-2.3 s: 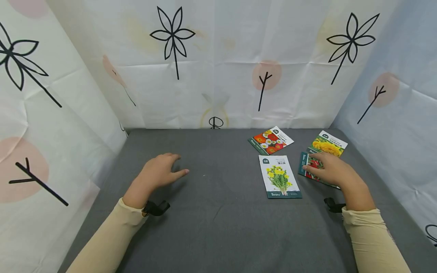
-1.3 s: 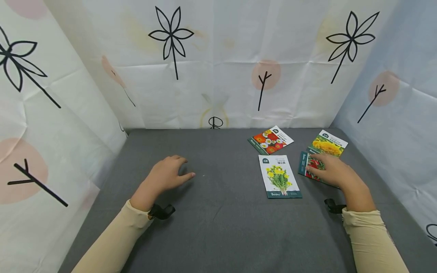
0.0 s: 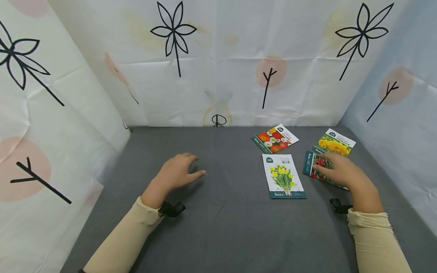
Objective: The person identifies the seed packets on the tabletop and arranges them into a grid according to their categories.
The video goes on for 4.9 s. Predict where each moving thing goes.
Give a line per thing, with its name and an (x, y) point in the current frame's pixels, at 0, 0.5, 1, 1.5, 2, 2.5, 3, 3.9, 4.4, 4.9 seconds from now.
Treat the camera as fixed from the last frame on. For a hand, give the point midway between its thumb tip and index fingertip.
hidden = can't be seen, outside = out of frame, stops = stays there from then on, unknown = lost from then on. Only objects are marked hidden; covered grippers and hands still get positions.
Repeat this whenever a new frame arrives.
left hand: (200, 167) (205, 167) (210, 167) (215, 168) (219, 167) (224, 168) (229, 167) (238, 168) (242, 168) (247, 168)
right hand: (316, 162) (319, 162) (321, 162) (322, 162) (323, 163) (325, 163) (327, 165) (327, 166) (326, 167) (326, 169)

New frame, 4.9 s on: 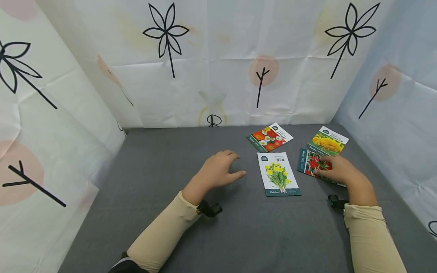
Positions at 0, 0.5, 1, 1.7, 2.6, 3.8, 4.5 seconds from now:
left hand: (242, 166) (247, 168) (254, 171) (261, 174) (270, 176) (282, 176) (284, 177)

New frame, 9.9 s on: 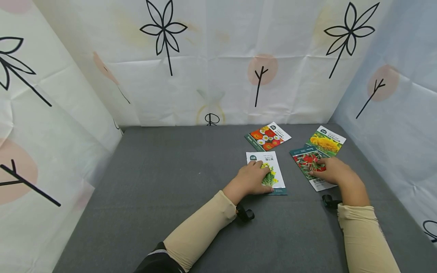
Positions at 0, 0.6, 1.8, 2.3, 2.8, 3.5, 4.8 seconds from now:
white seed packet with yellow-flowered greens: (266, 173) (266, 173) (266, 173) (264, 174) (262, 173) (259, 174) (256, 174)
left hand: (272, 180) (272, 180) (272, 180) (271, 180) (269, 181) (264, 181) (262, 182)

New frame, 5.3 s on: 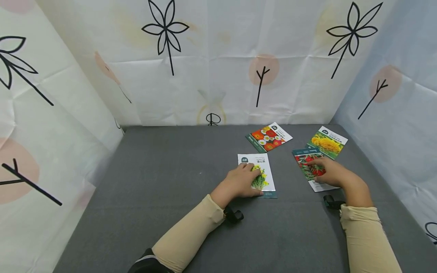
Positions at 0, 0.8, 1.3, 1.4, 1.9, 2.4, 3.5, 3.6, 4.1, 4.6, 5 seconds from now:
white seed packet with yellow-flowered greens: (256, 175) (254, 176) (253, 177) (252, 178) (250, 178) (249, 178) (243, 178) (243, 178) (240, 179) (236, 179) (230, 179)

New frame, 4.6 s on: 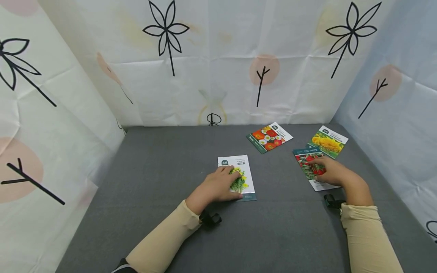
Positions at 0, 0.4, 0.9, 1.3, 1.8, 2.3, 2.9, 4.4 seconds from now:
white seed packet with yellow-flowered greens: (236, 178) (230, 179) (224, 180) (218, 181) (213, 183) (211, 184) hidden hidden
left hand: (242, 186) (236, 187) (229, 189) (223, 192) (217, 193) (216, 193) unknown

